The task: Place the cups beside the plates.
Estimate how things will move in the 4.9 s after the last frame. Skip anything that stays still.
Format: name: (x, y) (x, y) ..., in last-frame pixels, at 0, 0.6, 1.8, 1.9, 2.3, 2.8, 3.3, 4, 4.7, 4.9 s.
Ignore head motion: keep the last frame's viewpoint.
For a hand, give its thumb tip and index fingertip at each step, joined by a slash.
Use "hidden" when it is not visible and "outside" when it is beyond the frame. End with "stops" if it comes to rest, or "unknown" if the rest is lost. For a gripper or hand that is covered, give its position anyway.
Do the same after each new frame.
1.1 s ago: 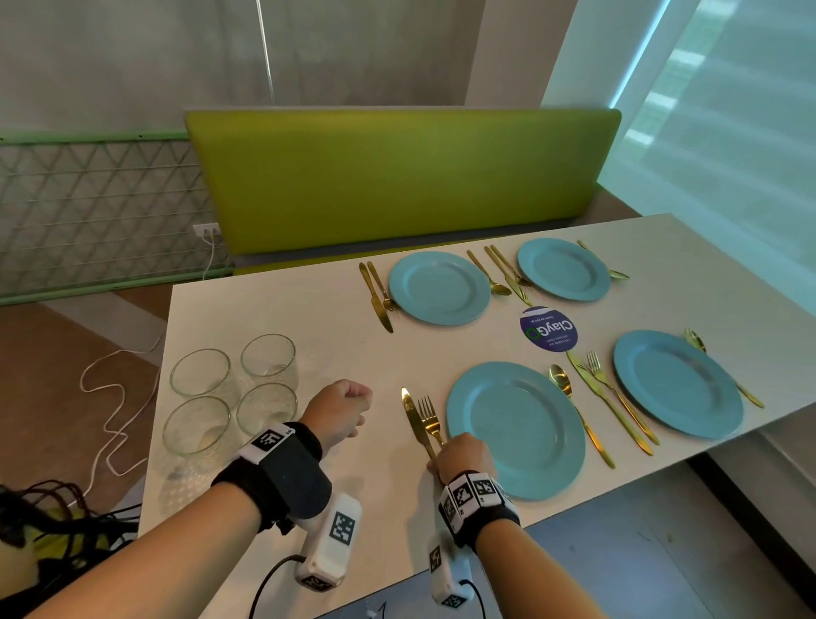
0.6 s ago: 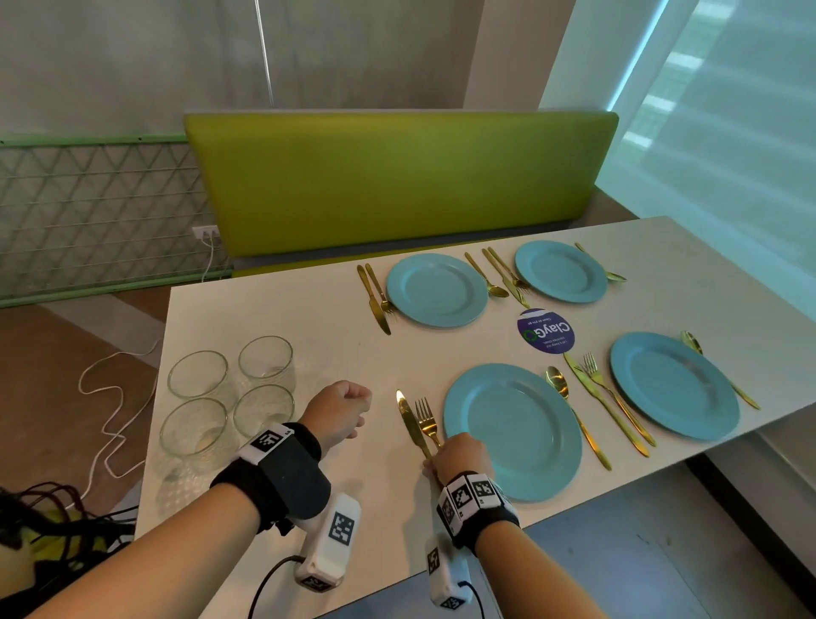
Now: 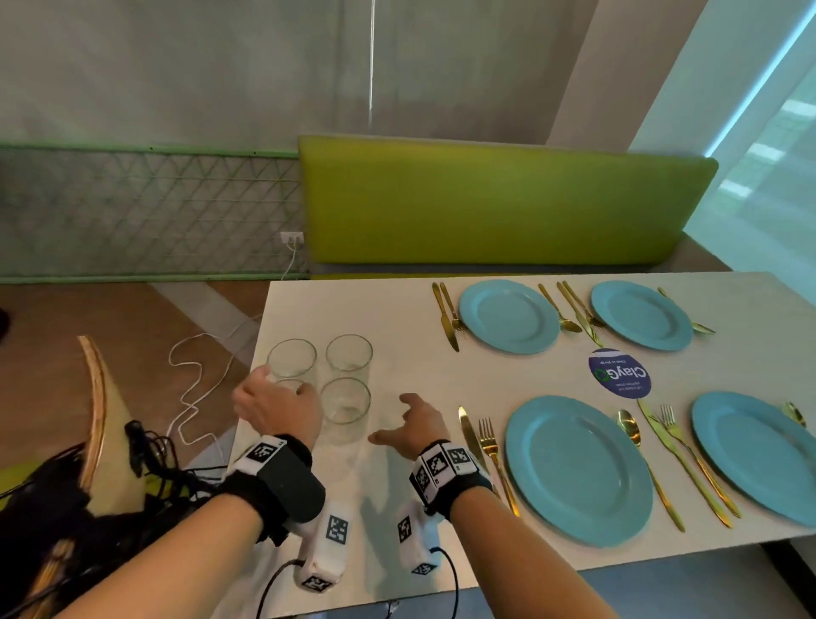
clear drinking glass: (291, 400) (285, 410) (537, 298) (582, 284) (659, 279) (654, 290) (647, 301) (669, 307) (675, 336) (672, 353)
clear drinking glass: (344, 408) (345, 407) (632, 331) (678, 329) (768, 339) (764, 356) (756, 357) stops
left hand: (303, 387)/(266, 369) (317, 427)/(249, 406) (564, 318)/(527, 282) (613, 304)/(564, 271) (693, 294)/(640, 269) (670, 307)/(641, 280) (664, 318)/(637, 289) (694, 321)/(658, 294) (672, 337)/(638, 301) (650, 331)/(625, 306)
right hand: (370, 435)/(401, 398) (330, 439)/(363, 384) (609, 345)/(642, 318) (657, 341)/(686, 316) (743, 341)/(770, 338) (746, 356)/(778, 360) (733, 356)/(769, 362) (698, 317)/(705, 293) (665, 340)/(681, 328) (660, 358)/(679, 347)

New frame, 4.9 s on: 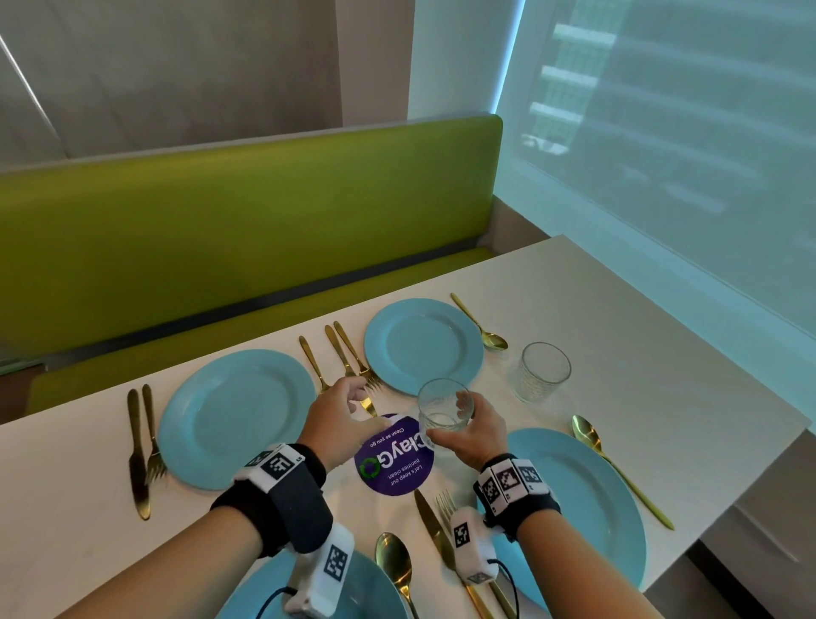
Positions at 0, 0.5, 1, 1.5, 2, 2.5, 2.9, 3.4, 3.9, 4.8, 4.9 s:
clear drinking glass: outside outside outside outside outside outside outside (122, 469) (198, 456) (209, 477) (209, 489)
clear drinking glass: outside outside outside outside outside outside outside (275, 481) (349, 466) (306, 498) (306, 498)
left hand: (389, 417)/(363, 376) (378, 416)/(349, 382) (277, 485)/(262, 443) outside outside outside outside (75, 547)/(36, 484) (186, 511)/(145, 453) (192, 535)/(157, 473) (193, 551)/(160, 484)
right hand: (425, 431)/(455, 396) (421, 446)/(460, 403) (437, 457)/(475, 405) outside outside outside outside (271, 497)/(326, 446) (334, 489)/(378, 447) (329, 474)/(357, 403) (301, 475)/(317, 413)

